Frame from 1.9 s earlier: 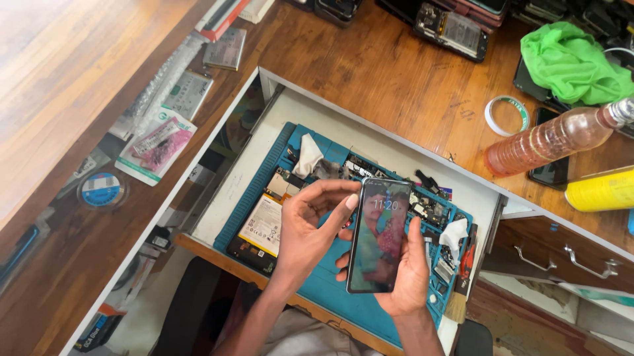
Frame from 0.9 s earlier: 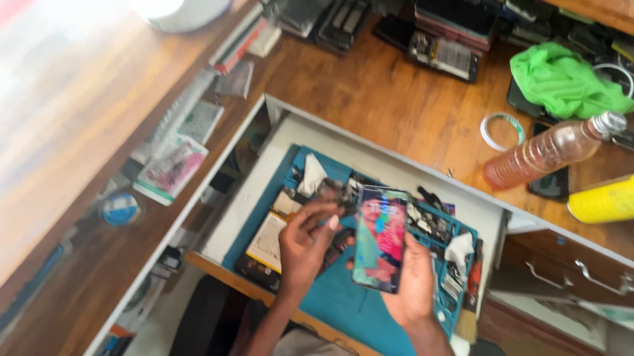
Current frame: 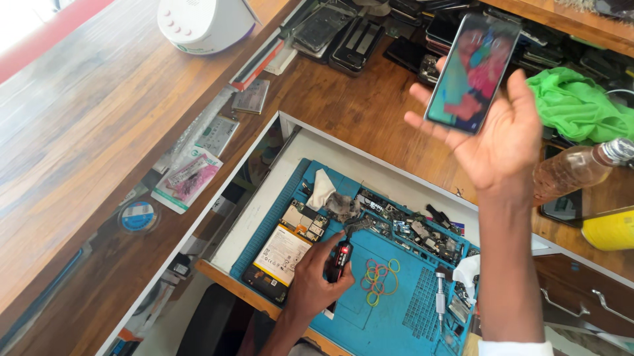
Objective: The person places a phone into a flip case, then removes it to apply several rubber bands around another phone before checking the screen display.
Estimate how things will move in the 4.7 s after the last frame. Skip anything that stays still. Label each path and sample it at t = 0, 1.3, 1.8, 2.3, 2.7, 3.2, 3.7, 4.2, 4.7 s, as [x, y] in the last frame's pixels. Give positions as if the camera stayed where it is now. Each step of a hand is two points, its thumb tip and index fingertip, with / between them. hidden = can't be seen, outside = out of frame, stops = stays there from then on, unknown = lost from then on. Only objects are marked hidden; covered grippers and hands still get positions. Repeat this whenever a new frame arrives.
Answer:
smartphone with colorful wallpaper: [473, 73] [504, 18] [517, 10] hidden hidden hidden hidden hidden hidden
black and red glue tube: [337, 269] [338, 259] [332, 257] [327, 255] [318, 252] [313, 266] [310, 269] [319, 269] [337, 263]
bunch of colored rubber bands: [379, 280] [379, 280] [379, 280] [379, 280] [379, 280] [379, 280] [362, 288] [361, 286] [394, 269]
left hand: [348, 269]/[340, 233] [343, 251]/[342, 237] [350, 253]/[333, 226] [346, 249]/[327, 222] [330, 241]/[308, 213] [335, 243]/[308, 213] [335, 248]/[310, 218] [338, 253]/[319, 220] [342, 259]/[338, 219]
right hand: [524, 70]/[468, 48] [571, 3]/outside outside [624, 1]/outside [378, 258]/[377, 236] [390, 274]/[393, 268] [370, 271]/[368, 261] [372, 282]/[362, 271] [397, 266]/[392, 264]

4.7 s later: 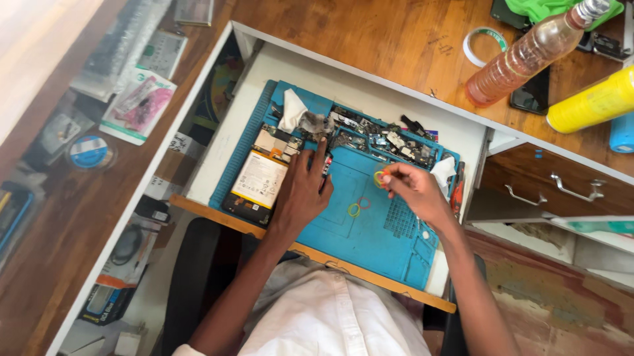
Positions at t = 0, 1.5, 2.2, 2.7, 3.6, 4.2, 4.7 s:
bunch of colored rubber bands: [381, 179] [371, 157] hidden hidden hidden [426, 172] [422, 179]
left hand: [329, 178]/[321, 137] [361, 158]/[363, 169] [416, 187]/[416, 179] [351, 180]/[357, 176] [400, 184]/[406, 171] [392, 185]/[398, 177] [381, 194]/[385, 188]
right hand: [384, 178]/[379, 178] [369, 179]/[371, 159] [408, 184]/[395, 168] [384, 187]/[386, 182] [395, 182]/[385, 181] [429, 177]/[430, 169] [427, 183]/[429, 180]

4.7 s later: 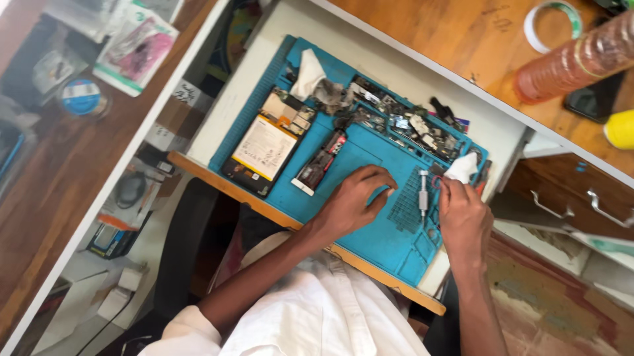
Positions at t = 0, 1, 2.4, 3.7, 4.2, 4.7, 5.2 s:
small white cloth: [461, 169] [440, 188] [429, 166] stops
black smartphone: [597, 92] [597, 92] [597, 92] [597, 92] [603, 98] [591, 108] [593, 111]
left hand: [388, 193]/[393, 188] [451, 205]/[459, 167] [383, 180]/[394, 170] [376, 170]/[383, 160] stops
right hand: [443, 186]/[446, 182] [465, 182]/[456, 190] outside unknown

